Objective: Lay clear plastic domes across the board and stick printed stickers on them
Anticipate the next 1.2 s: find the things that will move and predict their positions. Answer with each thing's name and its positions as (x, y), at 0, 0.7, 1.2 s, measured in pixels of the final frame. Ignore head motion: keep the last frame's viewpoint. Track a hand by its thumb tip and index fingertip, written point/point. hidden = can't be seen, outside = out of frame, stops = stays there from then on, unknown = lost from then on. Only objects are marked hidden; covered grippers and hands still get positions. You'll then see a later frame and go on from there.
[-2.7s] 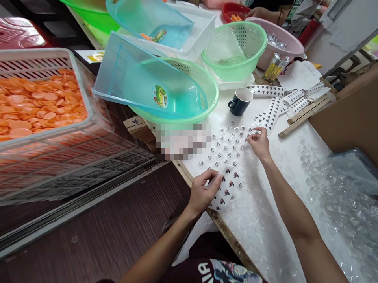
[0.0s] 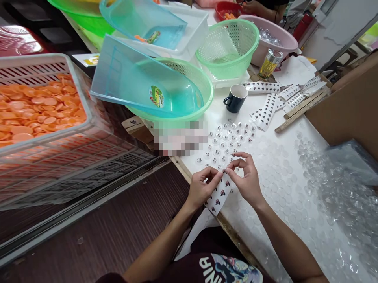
white sheet of printed stickers: (220, 194) (223, 185) (223, 184)
small printed sticker: (224, 171) (245, 145) (246, 145)
right hand: (227, 169)/(234, 156) (247, 144)/(250, 135) (248, 144)/(248, 145)

